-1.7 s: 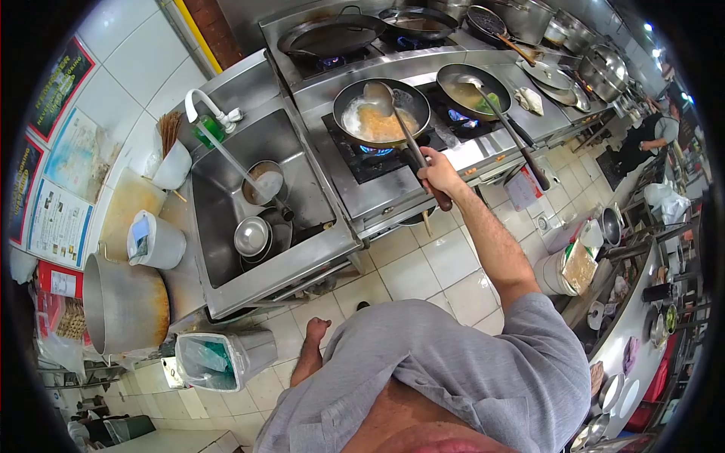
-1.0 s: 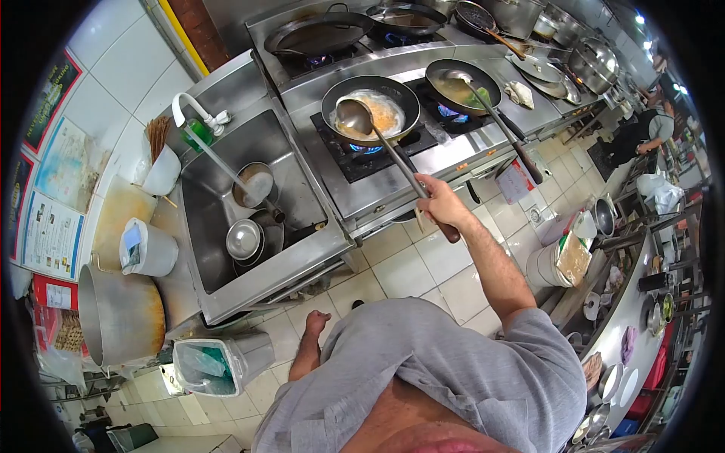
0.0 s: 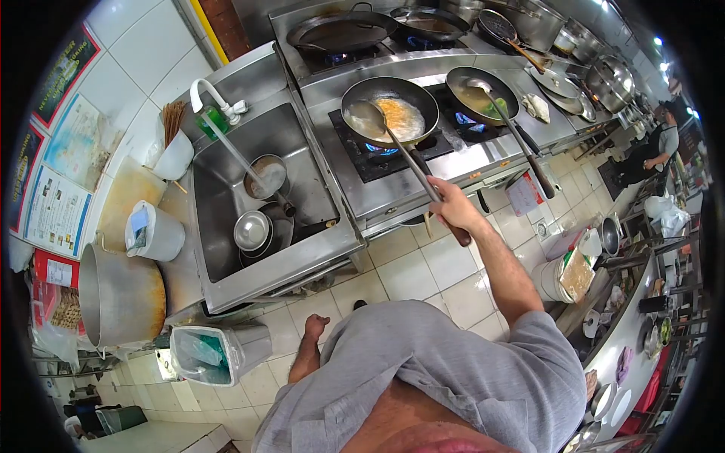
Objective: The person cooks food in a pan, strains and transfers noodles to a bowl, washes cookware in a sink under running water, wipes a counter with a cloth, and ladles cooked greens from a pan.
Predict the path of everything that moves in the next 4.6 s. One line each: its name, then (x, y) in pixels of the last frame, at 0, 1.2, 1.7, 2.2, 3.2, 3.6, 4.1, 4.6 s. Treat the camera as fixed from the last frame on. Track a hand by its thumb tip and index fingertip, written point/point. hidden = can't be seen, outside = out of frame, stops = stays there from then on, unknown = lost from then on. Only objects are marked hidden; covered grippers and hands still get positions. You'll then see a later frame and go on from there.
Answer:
long steel ladle with wooden handle: (406, 155) (438, 146) (407, 148) (413, 135) (430, 150) (408, 134) (427, 136) (433, 140)
left hand: (330, 318)/(323, 321) (331, 325)/(323, 326) (331, 321)/(324, 325) (331, 322)/(324, 325) (329, 326)/(328, 325) (331, 321)/(323, 323) (334, 325)/(325, 328) (342, 336)/(341, 337)
right hand: (434, 208)/(430, 180) (455, 194)/(454, 169) (438, 199)/(434, 173) (425, 183)/(425, 160) (460, 200)/(455, 174) (425, 181)/(426, 159) (445, 181)/(444, 156) (465, 187)/(458, 161)

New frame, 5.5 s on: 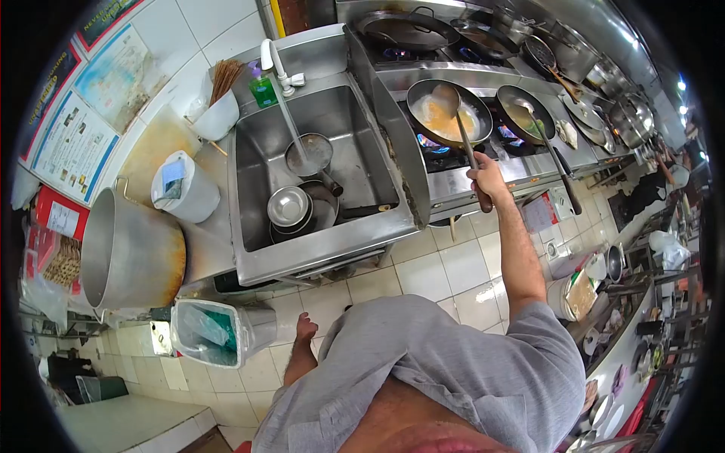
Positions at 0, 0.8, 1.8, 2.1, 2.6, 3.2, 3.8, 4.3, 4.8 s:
small steel saucepan: (308, 155) (308, 155) (308, 155) (308, 155) (311, 158) (301, 149) (291, 128) (333, 194) (510, 306)
left hand: (315, 327)/(311, 313) (302, 332)/(298, 320) (317, 377)/(316, 375) (319, 373)/(318, 372) (313, 375)/(312, 373) (306, 378)/(304, 376) (275, 335)/(276, 333) (272, 324)/(274, 317) (347, 302)/(349, 297)
right hand: (470, 174)/(474, 154) (469, 178)/(468, 164) (297, 80)/(300, 74) (296, 75)/(300, 82) (320, 179)/(326, 175) (302, 165)/(308, 165) (290, 155)/(296, 156) (322, 261)/(334, 268) (501, 365)/(503, 371)

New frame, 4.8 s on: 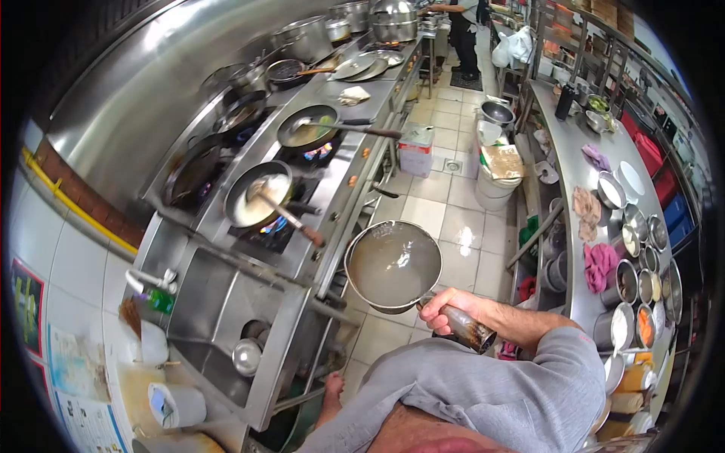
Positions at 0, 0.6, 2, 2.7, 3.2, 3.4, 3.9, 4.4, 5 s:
small steel saucepan: (393, 265) (472, 122) outside (310, 8) (310, 12) (311, 12) (309, 13) (309, 11) outside
left hand: (344, 374)/(343, 370) (389, 275)/(384, 273) (404, 175)/(400, 178) (386, 89)/(384, 101) (324, 47)/(314, 53) (301, 41)/(293, 48) (278, 40)/(284, 43) (286, 39)/(288, 40) (322, 30)/(320, 32)
right hand: (424, 310)/(434, 311) (487, 141)/(485, 142) outside (309, 1)/(310, 1) (309, 8)/(311, 9) (310, 9)/(312, 10) (312, 14)/(314, 14) (316, 15)/(317, 16) (328, 9)/(326, 11)

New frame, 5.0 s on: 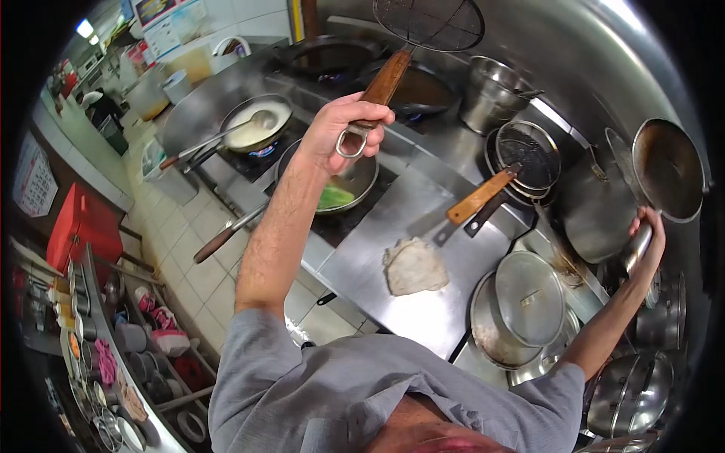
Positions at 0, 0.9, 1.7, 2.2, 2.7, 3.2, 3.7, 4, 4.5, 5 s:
long steel ladle with wooden handle: (215, 138) (215, 138) (213, 138) (214, 149) (216, 163) (240, 153) (324, 251) (377, 335) (388, 284) (370, 292)
small steel saucepan: (671, 170) (387, 207) (405, 192) stops
mesh strainer with wooden handle: (428, 17) (146, 119) (121, 120) (140, 115) (153, 117) (152, 118) (152, 119) (147, 120) (141, 109) (165, 107)
left hand: (380, 107)/(384, 106) (104, 280)/(113, 257) (98, 208)/(104, 197) (107, 186)/(111, 182) (116, 183)/(120, 180) (121, 181)/(125, 178) (127, 170)/(133, 166) (128, 168)/(132, 167) (124, 164)/(129, 160) (135, 162)/(138, 160)
right hand: (649, 211)/(644, 208) (366, 235)/(368, 237) (158, 158)/(177, 149) (164, 182)/(175, 167) (163, 201)/(179, 186) (194, 202)/(205, 188) (220, 287)/(240, 286) (289, 349)/(314, 349) (337, 289)/(351, 294) (191, 157)/(189, 160)

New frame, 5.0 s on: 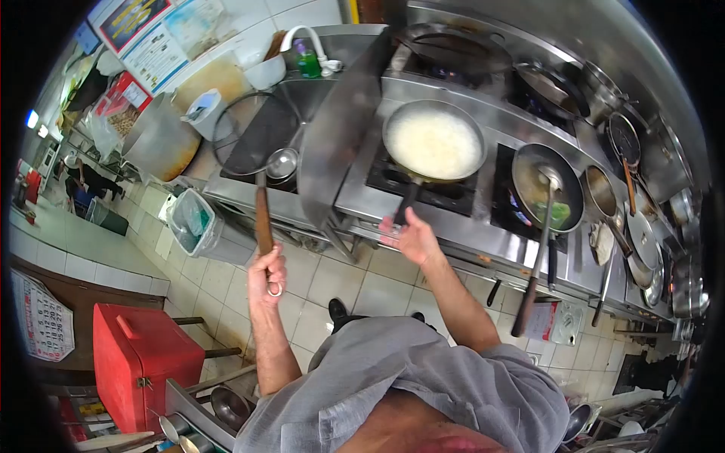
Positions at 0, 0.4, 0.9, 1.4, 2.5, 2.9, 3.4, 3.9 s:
black frying pan with yellowish outside: (434, 142) (440, 131) (443, 106) (333, 43) (293, 115) (313, 118) (316, 104) (337, 147)
mesh strainer with wooden handle: (256, 136) (250, 133) (260, 108) (227, 99) (233, 123) (241, 124) (246, 123) (244, 117)
left hand: (274, 252)/(276, 246) (245, 235)/(247, 233) (239, 200)/(242, 198) (202, 178)/(204, 177) (215, 186)/(215, 187) (221, 187)/(224, 186) (222, 188)/(225, 186) (211, 186)/(214, 183)
right hand: (409, 210)/(398, 214) (405, 184)/(402, 192) (385, 160)/(388, 162) (228, 117)/(233, 129) (246, 167)/(248, 169) (258, 168)/(283, 165) (283, 170)/(296, 163) (300, 173)/(301, 173)

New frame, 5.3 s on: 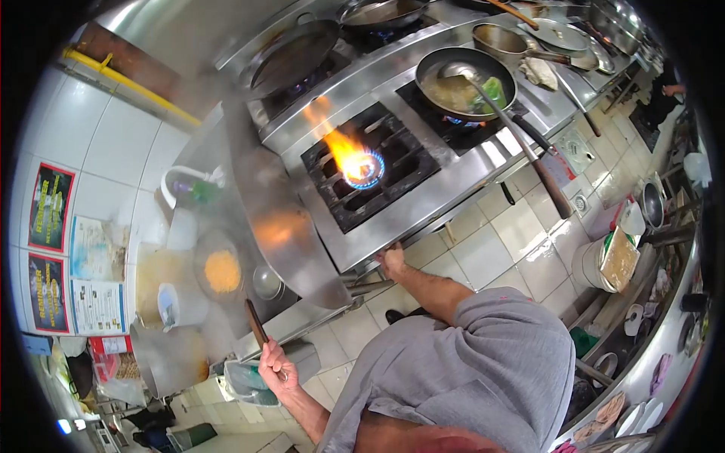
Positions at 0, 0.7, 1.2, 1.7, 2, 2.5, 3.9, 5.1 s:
mesh strainer with wooden handle: (221, 266) (230, 268) (237, 265) (235, 273) (231, 270) (228, 266) (233, 288) (212, 254)
yellow noodles: (222, 271) (230, 268) (240, 271) (239, 280) (234, 276) (230, 270) (234, 294) (213, 260)
dark frying pan with black handle: (466, 84) (466, 84) (466, 84) (466, 84) (464, 82) (454, 86) (366, 148) (277, 200)
long steel spatula with wooden handle: (505, 120) (505, 120) (505, 120) (505, 120) (510, 127) (475, 144) (386, 199) (302, 240)
left hand: (262, 347)/(267, 340) (261, 335)/(267, 330) (269, 338)/(272, 339) (266, 340)/(271, 345) (264, 333)/(269, 338) (270, 330)/(275, 327) (287, 347)/(290, 342) (274, 337)/(277, 332)
right hand: (381, 249)/(381, 242) (542, 191)/(539, 189) (475, 185)/(482, 177) (548, 166)/(539, 172) (535, 128)/(532, 136) (496, 154)/(503, 152) (423, 222)/(424, 214) (263, 316)/(266, 316)

